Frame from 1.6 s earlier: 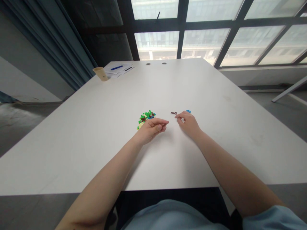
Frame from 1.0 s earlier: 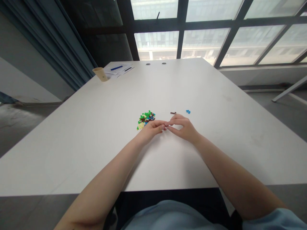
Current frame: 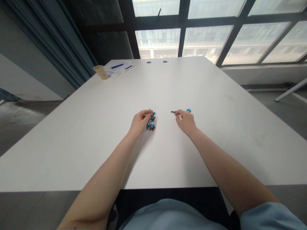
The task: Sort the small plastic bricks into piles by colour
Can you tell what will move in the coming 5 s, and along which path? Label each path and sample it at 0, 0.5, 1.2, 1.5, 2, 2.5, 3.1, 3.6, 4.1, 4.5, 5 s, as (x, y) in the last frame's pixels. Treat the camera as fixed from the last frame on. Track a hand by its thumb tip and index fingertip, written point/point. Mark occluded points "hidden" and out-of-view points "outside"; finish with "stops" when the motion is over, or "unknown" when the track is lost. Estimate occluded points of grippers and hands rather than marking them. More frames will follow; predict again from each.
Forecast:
small brown brick: hidden hidden hidden (159, 118) (166, 126) (165, 125) (165, 123) (179, 116) (176, 114) hidden hidden
left hand: (152, 114)/(153, 112) (149, 119)/(152, 117) (152, 118)/(153, 118) (159, 118)/(157, 116) (165, 129)/(165, 126) (165, 128)/(165, 125) (164, 126)/(162, 121) (146, 119)/(148, 120) (146, 121)/(148, 121) (150, 125)/(156, 126) (159, 123)/(158, 123)
right hand: (178, 117)/(175, 116) (178, 117)/(175, 115) (179, 117)/(175, 115) (178, 117)/(175, 116) (177, 118)/(174, 117) (174, 119)/(170, 117) (168, 125)/(165, 125) (181, 116)/(180, 115) (178, 116)/(176, 116) stops

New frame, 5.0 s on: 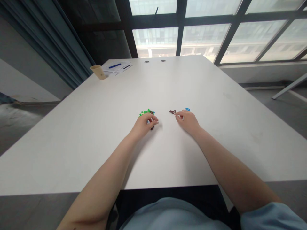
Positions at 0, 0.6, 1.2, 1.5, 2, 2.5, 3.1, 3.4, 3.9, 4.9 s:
small blue brick: hidden (161, 125) (164, 128) (168, 121) (192, 111) stops
left hand: (158, 122)/(157, 122) (161, 126)/(159, 126) (163, 128)/(164, 129) (162, 123)/(167, 123) (152, 111)/(156, 116) (140, 107)/(143, 112) (152, 123)/(152, 121) (153, 122)/(154, 123) (163, 122)/(160, 123) (160, 124)/(161, 121)
right hand: (177, 117)/(174, 116) (176, 117)/(173, 117) (166, 130)/(162, 127) (170, 121)/(168, 120) (193, 111)/(193, 110) (197, 106)/(196, 109) (175, 122)/(183, 126) stops

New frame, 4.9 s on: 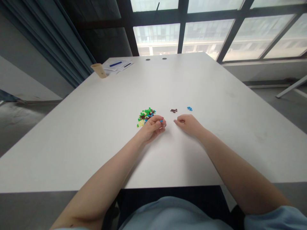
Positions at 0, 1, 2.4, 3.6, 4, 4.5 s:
small blue brick: (161, 121) (169, 125) hidden hidden hidden hidden
left hand: (161, 123)/(161, 120) (170, 126)/(170, 121) (153, 118)/(155, 118) (174, 114)/(173, 116) (171, 116)/(170, 116) (172, 117)/(172, 117)
right hand: (175, 121)/(184, 125) (173, 124)/(170, 126) (179, 120)/(179, 123) (176, 122)/(177, 126) (177, 117)/(174, 116) (175, 120)/(174, 117)

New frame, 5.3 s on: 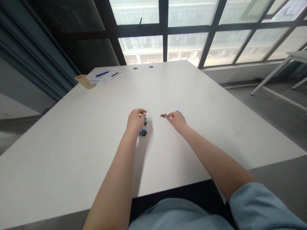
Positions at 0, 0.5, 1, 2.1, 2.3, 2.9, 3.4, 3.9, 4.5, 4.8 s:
small blue brick: hidden hidden hidden (162, 119) (165, 121) (181, 113) (180, 114) (181, 114) (180, 114) hidden
left hand: (145, 114)/(147, 113) (144, 123)/(146, 122) (147, 120)/(149, 120) (163, 119)/(164, 119) (165, 122)/(166, 121) (157, 118)/(157, 118) (151, 115)/(150, 115) (137, 112)/(136, 112) (138, 121)/(138, 119) (147, 125)/(147, 124)
right hand: (168, 117)/(167, 117) (172, 118)/(174, 124) (174, 116)/(175, 121) (170, 118)/(167, 114) (167, 123)/(163, 120) (181, 113)/(181, 112) (184, 115)/(184, 113) (182, 114)/(182, 114) (182, 113)/(183, 117) (173, 118)/(177, 123)

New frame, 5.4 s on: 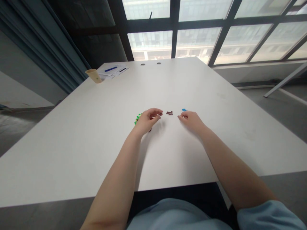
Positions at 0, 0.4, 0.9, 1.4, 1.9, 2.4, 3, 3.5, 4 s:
small brown brick: (160, 118) (167, 117) (169, 117) (168, 116) (176, 116) (172, 117) (171, 115) hidden hidden
small brown brick: hidden hidden hidden hidden hidden hidden hidden (163, 113) (169, 118)
left hand: (160, 117)/(163, 113) (166, 118)/(170, 114) (168, 118)/(168, 117) (166, 118)/(167, 117) (147, 113)/(149, 113) (146, 116)/(150, 114) (151, 119)/(153, 119) (163, 113)/(164, 112) (169, 119)/(168, 118)
right hand: (179, 116)/(183, 121) (178, 117)/(182, 122) (177, 117)/(181, 122) (173, 119)/(171, 115) (178, 116)/(176, 115) (176, 115)/(173, 115) stops

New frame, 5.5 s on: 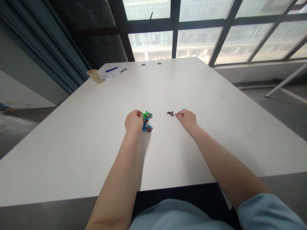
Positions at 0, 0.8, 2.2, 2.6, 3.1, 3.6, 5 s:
left hand: (142, 116)/(142, 115) (147, 124)/(148, 123) (172, 120)/(171, 116) (173, 120)/(170, 118) (171, 120)/(169, 118) (172, 120)/(174, 115) (148, 127)/(150, 125)
right hand: (177, 115)/(176, 115) (179, 115)/(176, 115) (178, 115)/(175, 116) (178, 114)/(176, 116) (172, 120)/(169, 119) (173, 117)/(169, 115) (179, 119)/(177, 121)

